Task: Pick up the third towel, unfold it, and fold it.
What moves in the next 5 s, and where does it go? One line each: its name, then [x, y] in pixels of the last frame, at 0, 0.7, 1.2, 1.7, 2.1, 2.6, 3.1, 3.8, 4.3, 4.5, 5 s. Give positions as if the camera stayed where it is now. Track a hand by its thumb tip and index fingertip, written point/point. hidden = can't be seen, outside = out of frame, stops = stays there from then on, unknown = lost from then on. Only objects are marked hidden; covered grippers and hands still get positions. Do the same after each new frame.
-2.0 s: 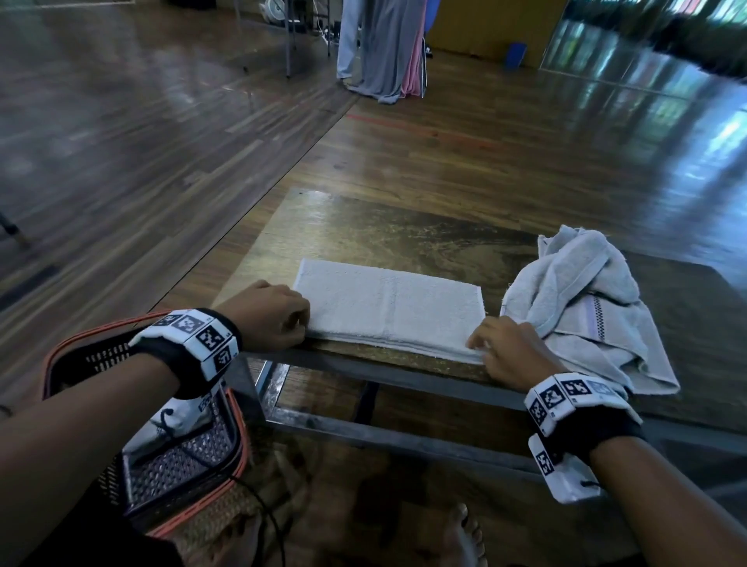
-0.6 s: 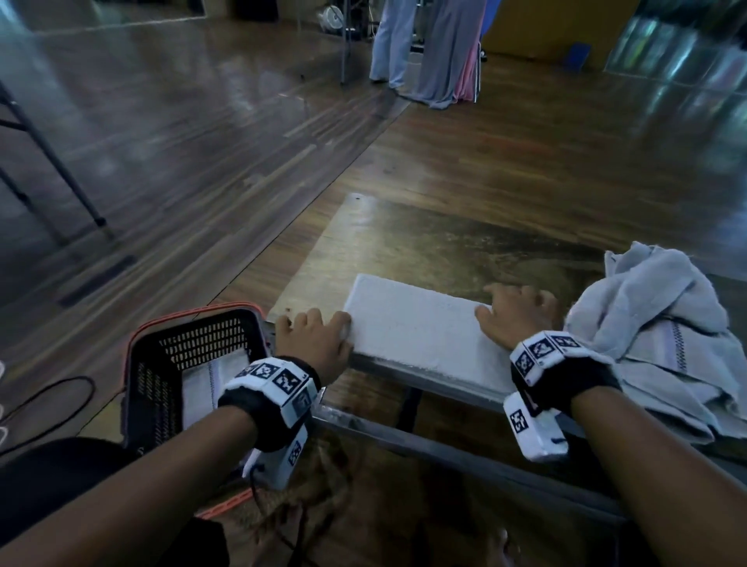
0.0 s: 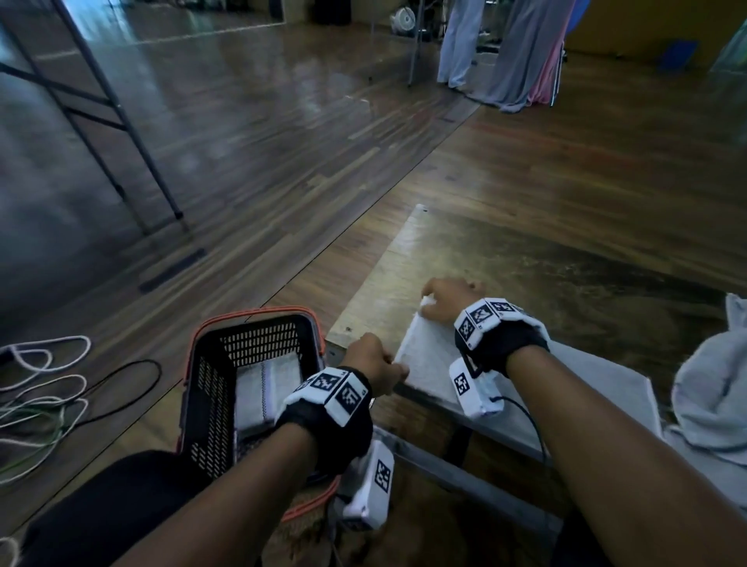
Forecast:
white towel with checkered stripe: [525, 376] [477, 361] [473, 352] [481, 357] [495, 371] [548, 427] [542, 425] [543, 424] [546, 417] stops
left hand: [407, 367]/[391, 371] [449, 352]/[450, 329] [482, 416]/[492, 398] [507, 401]/[517, 404] [466, 344]/[491, 327] [520, 389]/[495, 391] [517, 349]/[516, 350] [509, 350]/[511, 352] [502, 344]/[510, 338] [498, 343]/[508, 332] [544, 376]/[534, 338]
right hand: [422, 304]/[424, 294] [523, 293]/[513, 278] [544, 359]/[546, 355] [561, 354]/[553, 351] [504, 450]/[493, 419] [598, 394]/[578, 380] [605, 382]/[602, 378] [602, 374]/[596, 374] [610, 372]/[607, 372] [605, 376]/[599, 370] [562, 387]/[577, 358]

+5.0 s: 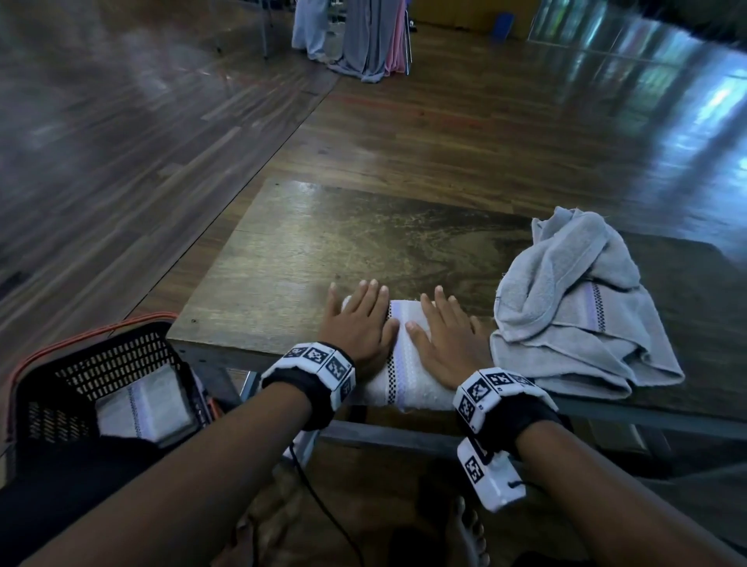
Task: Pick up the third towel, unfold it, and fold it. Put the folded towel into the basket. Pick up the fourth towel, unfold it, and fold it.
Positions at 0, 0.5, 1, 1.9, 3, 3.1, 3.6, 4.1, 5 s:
white towel with checkered stripe: [400, 354] [399, 357] [395, 332] outside [129, 403] [130, 403] [124, 405] [129, 405] outside
left hand: [393, 317]/[383, 285] [357, 305]/[325, 325] [360, 298]/[342, 310] outside [106, 419]/[108, 412] [106, 423]/[107, 418] [96, 430]/[96, 420] [117, 403]/[104, 389] outside
right hand: [410, 322]/[422, 294] [435, 321]/[469, 344] [423, 315]/[444, 332] outside/[312, 519] [172, 381]/[169, 375] [173, 380]/[170, 374] [171, 381]/[167, 374] [155, 398]/[158, 372] [147, 362]/[186, 337]

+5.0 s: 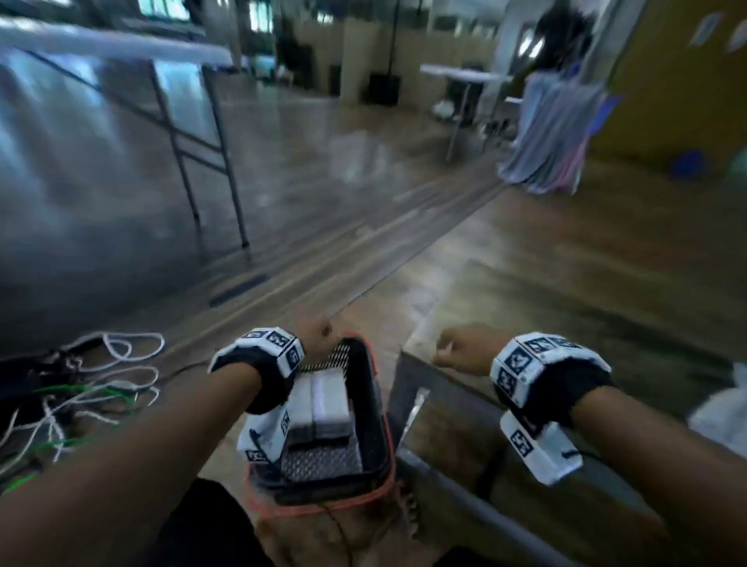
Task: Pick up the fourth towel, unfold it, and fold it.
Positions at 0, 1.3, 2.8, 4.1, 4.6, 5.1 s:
white towel with checkered stripe: [724, 415] outside outside outside outside outside
left hand: [344, 335]/[327, 350] outside outside outside outside outside
right hand: [428, 358]/[441, 352] outside outside outside outside outside

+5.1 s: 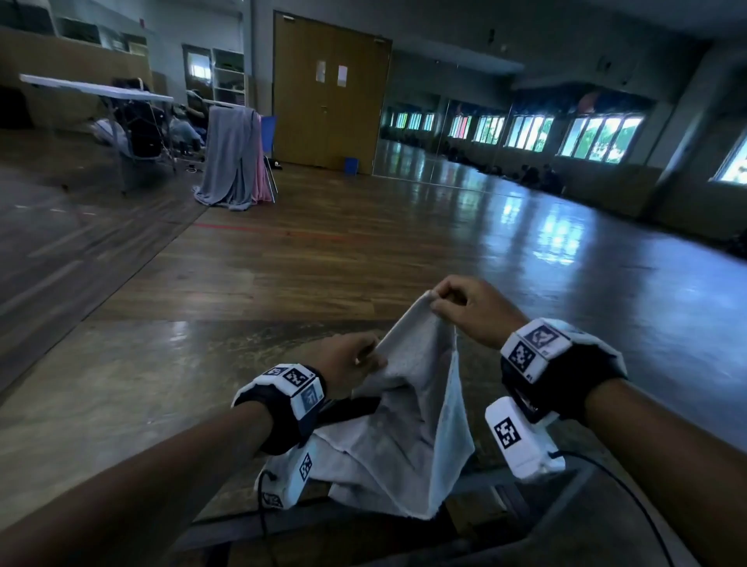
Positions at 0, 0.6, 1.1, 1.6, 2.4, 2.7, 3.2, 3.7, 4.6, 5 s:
white towel with checkered stripe: [403, 421] [419, 286] [411, 55] [72, 40] [112, 411] [156, 474] [193, 444] [179, 439] [180, 444] [172, 448]
left hand: [384, 359]/[374, 365] [319, 156]/[309, 166] unknown
right hand: [430, 300]/[429, 302] [600, 125]/[607, 136] outside outside [294, 220]/[288, 219] [295, 457]/[289, 457] [291, 441]/[286, 439] [304, 429]/[302, 420] [297, 502]/[294, 472] [306, 489]/[301, 476]

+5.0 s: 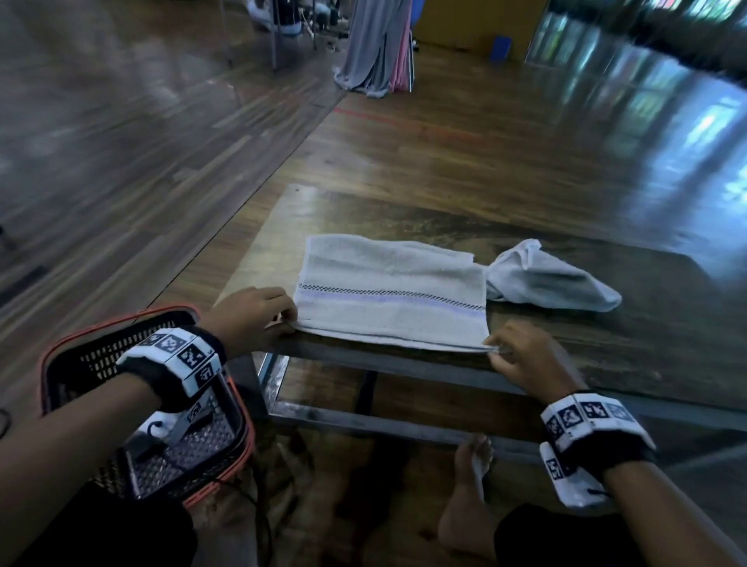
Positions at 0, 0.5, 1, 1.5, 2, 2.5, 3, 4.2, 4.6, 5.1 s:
white towel with checkered stripe: [391, 295] [428, 263] [420, 284] [394, 297] [393, 301] [390, 302] [392, 305] [376, 326] [376, 312] [372, 325]
left hand: [291, 328]/[290, 321] [273, 212]/[267, 205] [271, 108]/[277, 110] [291, 291]/[293, 290] [288, 296]/[289, 298] [285, 317]/[292, 311] [289, 347]/[291, 327] [263, 277]/[272, 283] [279, 239]/[283, 241] [363, 314]/[371, 290]
right hand: [491, 359]/[488, 348] [584, 261]/[587, 255] [604, 163]/[606, 155] [496, 319]/[492, 311] [498, 326]/[496, 315] [492, 347]/[482, 337] [477, 378]/[474, 347] [491, 305]/[484, 311] [487, 279]/[480, 284] [382, 323]/[381, 298]

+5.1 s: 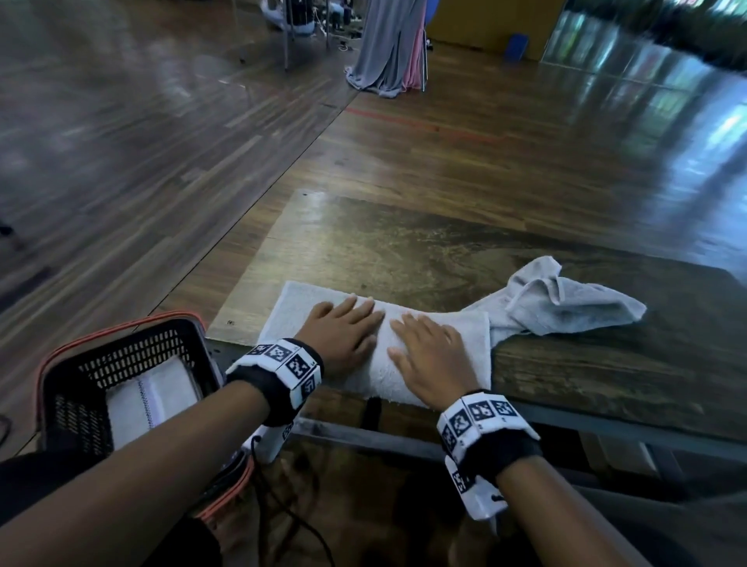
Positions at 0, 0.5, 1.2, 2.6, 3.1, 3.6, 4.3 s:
white towel with checkered stripe: [383, 345] [389, 348] [355, 313] [407, 334] [387, 323] [368, 327] [357, 333]
left hand: [373, 334]/[382, 307] [323, 316]/[318, 287] [321, 314]/[309, 289] [426, 393]/[412, 387] [337, 298]/[323, 304] [316, 294]/[308, 296] [308, 284]/[306, 281]
right hand: [393, 344]/[392, 315] [454, 342]/[472, 309] [442, 332]/[436, 320] [519, 339]/[500, 306] [416, 259]/[411, 257] [378, 268]/[379, 271] [388, 288]/[394, 294]

